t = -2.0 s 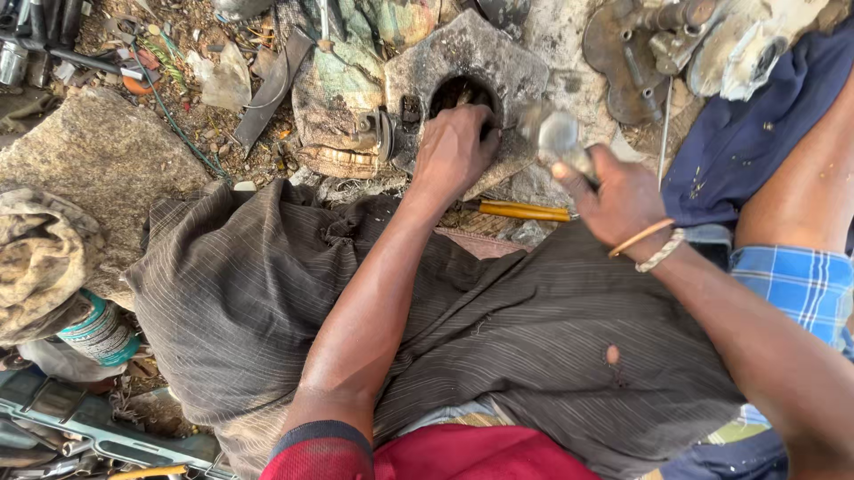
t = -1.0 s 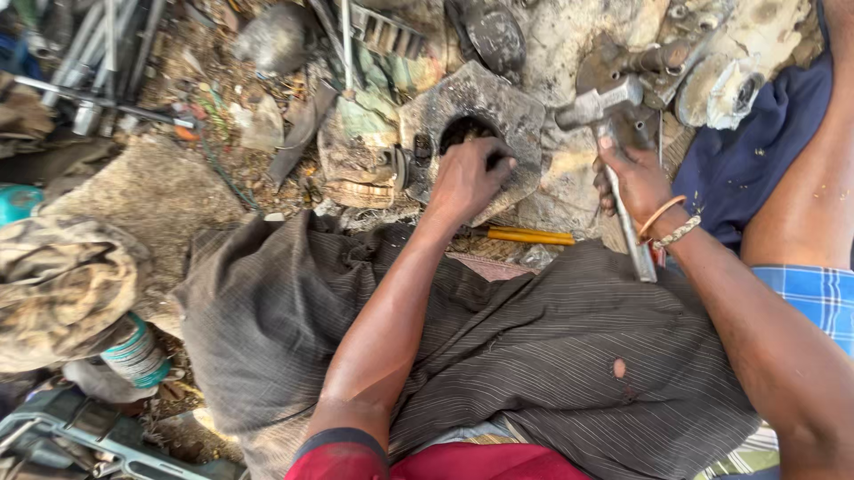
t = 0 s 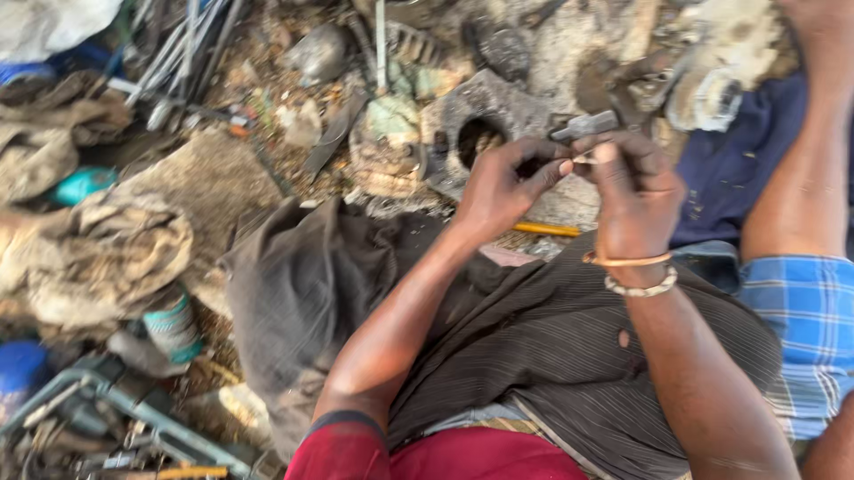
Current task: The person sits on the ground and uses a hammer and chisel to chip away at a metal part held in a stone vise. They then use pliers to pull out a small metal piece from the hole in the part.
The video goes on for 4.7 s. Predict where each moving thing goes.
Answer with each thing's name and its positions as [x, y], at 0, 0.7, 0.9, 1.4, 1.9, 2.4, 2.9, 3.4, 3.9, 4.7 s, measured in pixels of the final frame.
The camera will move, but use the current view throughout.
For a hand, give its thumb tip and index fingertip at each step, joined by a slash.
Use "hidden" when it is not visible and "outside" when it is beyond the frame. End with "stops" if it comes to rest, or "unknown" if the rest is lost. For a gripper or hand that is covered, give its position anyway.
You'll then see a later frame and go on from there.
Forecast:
small round metal part with bracket: [416, 165] [404, 151] [425, 160] [452, 152] [443, 139] [444, 134] [443, 134] [447, 138] [447, 148] [447, 148]
thin metal pin: [582, 160] [524, 160] [510, 160] [479, 160] [462, 148] [452, 144] hidden hidden hidden hidden
left hand: [566, 171]/[562, 157] [393, 162]/[389, 136] [415, 166]/[405, 149] [443, 162]/[432, 144] [435, 150]/[435, 121] [437, 152]/[435, 125] [440, 156]/[437, 126] [437, 156]/[439, 131] [426, 154]/[399, 107] [119, 229]/[101, 231]
right hand: [601, 149]/[601, 139] [570, 152]/[572, 142] [557, 154]/[555, 145] [490, 164]/[492, 155] [465, 153]/[470, 150] [456, 149]/[462, 147] [455, 148]/[460, 144] [463, 155]/[467, 156] [558, 163]/[556, 148] [567, 165]/[568, 161]

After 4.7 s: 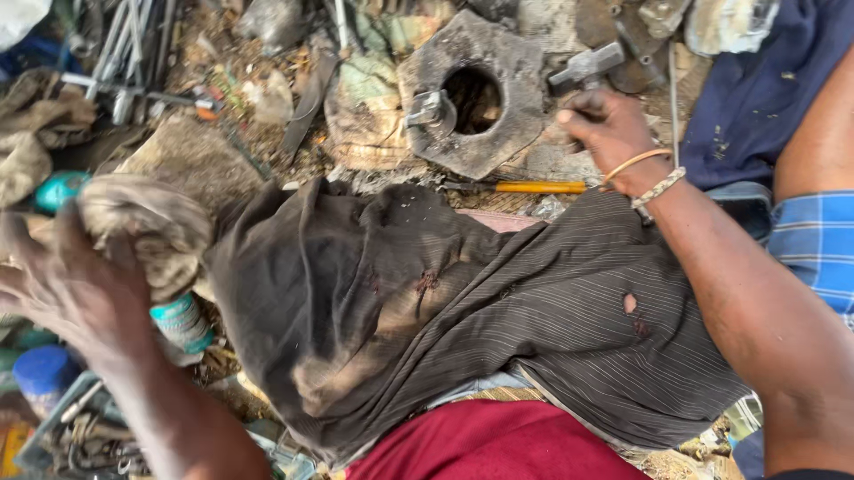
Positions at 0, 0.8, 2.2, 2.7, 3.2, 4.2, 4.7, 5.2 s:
steel hammer: [591, 77] [591, 77] [584, 84] [545, 95] [543, 99] [537, 103] [542, 93] [537, 104]
left hand: [101, 229]/[83, 232] [506, 121]/[505, 114] [499, 120]/[494, 123] [491, 129]/[491, 125] [491, 128]/[492, 122] [496, 125]/[496, 122] [496, 127]/[495, 124] [491, 134]/[495, 128]
right hand: [560, 118]/[562, 113] [567, 110]/[574, 86] [576, 129]/[595, 132] [544, 133]/[568, 121] [550, 143]/[583, 142] [550, 147]/[583, 142] [552, 142]/[580, 138] [555, 152]/[589, 149]

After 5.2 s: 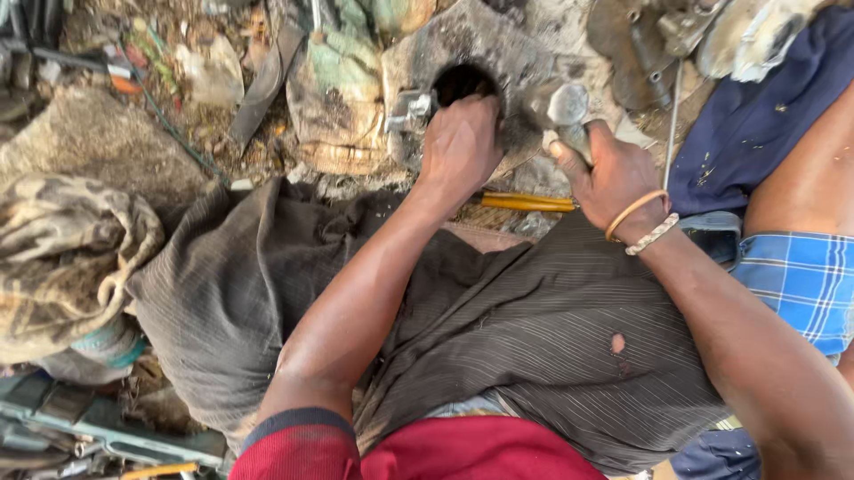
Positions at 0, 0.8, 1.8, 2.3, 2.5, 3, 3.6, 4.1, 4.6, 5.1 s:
steel hammer: [566, 119] [604, 167] [604, 167] [604, 167] [604, 167] [604, 167] [641, 100] [628, 92] [622, 110] [573, 100]
small round metal part with bracket: [412, 111] [412, 111] [424, 94] [425, 91] [431, 91] [419, 98] stops
thin metal pin: hidden [555, 131] [430, 112] [478, 112] [498, 112] [551, 113] hidden hidden [488, 71] [485, 68]
left hand: [486, 123]/[490, 115] [542, 137]/[540, 127] [396, 109]/[413, 82] [396, 106]/[417, 84] [395, 106]/[417, 75] [549, 110]/[538, 97] [505, 107]/[516, 95] [499, 102]/[507, 96] [492, 109]/[497, 103] [492, 120]/[494, 102]
right hand: [557, 150]/[592, 148] [575, 109]/[566, 100] [432, 123]/[440, 113] [426, 118]/[437, 113] [446, 125]/[455, 121] [547, 114]/[547, 101] [590, 130]/[621, 109] [601, 116]/[626, 115] [584, 135]/[618, 135] [561, 123]/[586, 114]

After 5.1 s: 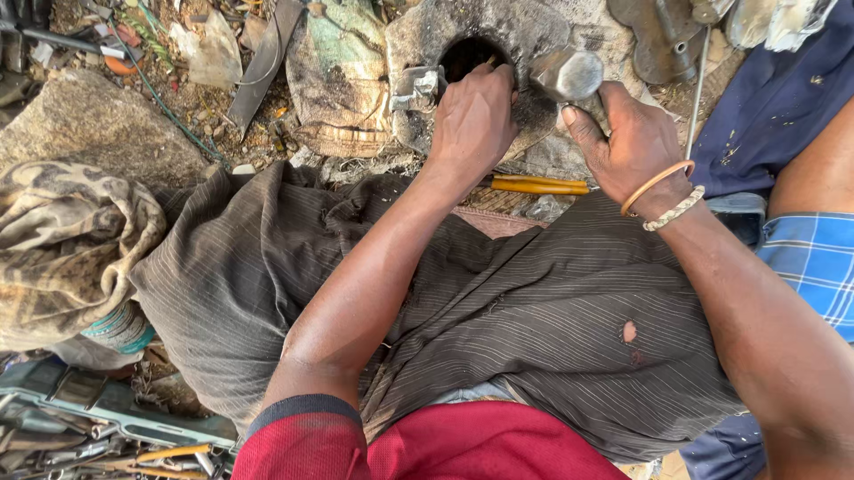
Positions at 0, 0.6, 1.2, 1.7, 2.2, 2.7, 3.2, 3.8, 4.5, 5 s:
steel hammer: [579, 89] [606, 94] [608, 88] [580, 108] [623, 132] stops
small round metal part with bracket: [420, 88] [420, 88] [420, 88] [420, 88] [420, 88] [454, 91] [433, 89] [436, 85] [437, 78] [415, 75]
thin metal pin: [490, 60] [496, 59] [487, 69] hidden hidden hidden hidden [445, 107] hidden hidden
left hand: [497, 114]/[500, 95] [500, 113]/[501, 100] [499, 117]/[500, 100] [503, 110]/[502, 96] [555, 98]/[551, 85] [437, 79]/[447, 51] [416, 103]/[419, 77] [412, 93]/[418, 67] [416, 81]/[420, 70] [417, 95]/[414, 67]
right hand: [568, 116]/[594, 107] [575, 124]/[604, 116] [586, 115]/[610, 101] [572, 128]/[605, 122] [596, 102]/[600, 81] [552, 89]/[555, 78] [454, 129]/[461, 122] [448, 117]/[452, 115] [444, 106]/[446, 109] [441, 99]/[445, 83]

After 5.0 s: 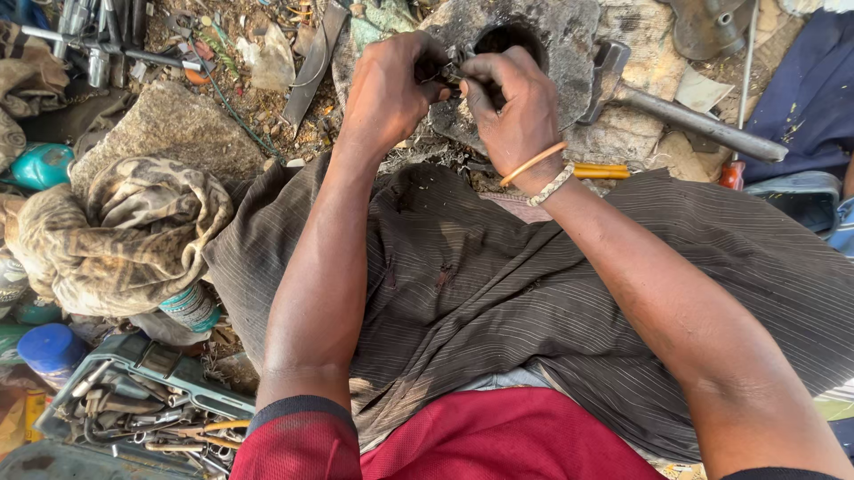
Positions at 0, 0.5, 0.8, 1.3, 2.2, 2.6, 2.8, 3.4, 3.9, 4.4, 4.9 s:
steel hammer: [654, 103] [654, 103] [654, 103] [654, 103] [654, 103] [654, 103] [654, 103] [654, 103] [633, 112] [686, 72] [645, 64]
small round metal part with bracket: [444, 67] [455, 64] [464, 63] [465, 64] [465, 59] [462, 59] [467, 76] stops
left hand: [445, 84]/[440, 58] [454, 83]/[445, 56] [453, 83]/[444, 58] [444, 78]/[444, 57] [433, 60]/[441, 52] [432, 63]/[437, 53] [433, 47]/[442, 22] [584, 94]/[591, 78] [550, 90]/[547, 77] [546, 85]/[547, 84] [542, 87]/[544, 86]
right hand: [466, 85]/[470, 69] [467, 78]/[477, 61] [469, 77]/[484, 71] [478, 73]/[493, 78] [494, 83]/[503, 82] [490, 77]/[499, 66] [524, 76]/[544, 29] [611, 125]/[631, 78] [639, 136]/[658, 112] [664, 124]/[699, 133] [630, 104]/[663, 101]

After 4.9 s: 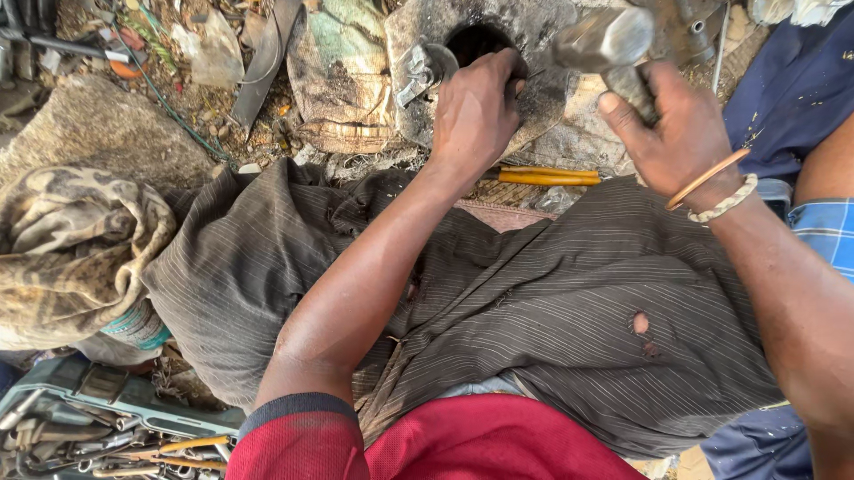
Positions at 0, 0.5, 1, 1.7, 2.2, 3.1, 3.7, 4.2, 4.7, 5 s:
steel hammer: [618, 64] [594, 78] [604, 74] [606, 82] [622, 54] [632, 69] stops
small round metal part with bracket: [426, 71] [426, 71] [426, 71] [426, 71] [426, 71] [425, 58] [437, 52] [435, 50] [437, 44] [438, 41]
left hand: [510, 83]/[512, 82] [512, 82]/[515, 80] [506, 83]/[507, 61] [507, 83]/[503, 57] [509, 84]/[510, 61] [401, 66]/[393, 53] [415, 63]/[414, 47] [412, 57]/[417, 45] stops
right hand: [601, 106]/[634, 102] [586, 114]/[622, 90] [596, 113]/[630, 96] [594, 114]/[633, 88] [618, 79]/[644, 81] [457, 92]/[454, 77] [455, 83]/[458, 72] [455, 74]/[455, 63] [456, 70]/[456, 62] [450, 68]/[453, 61]

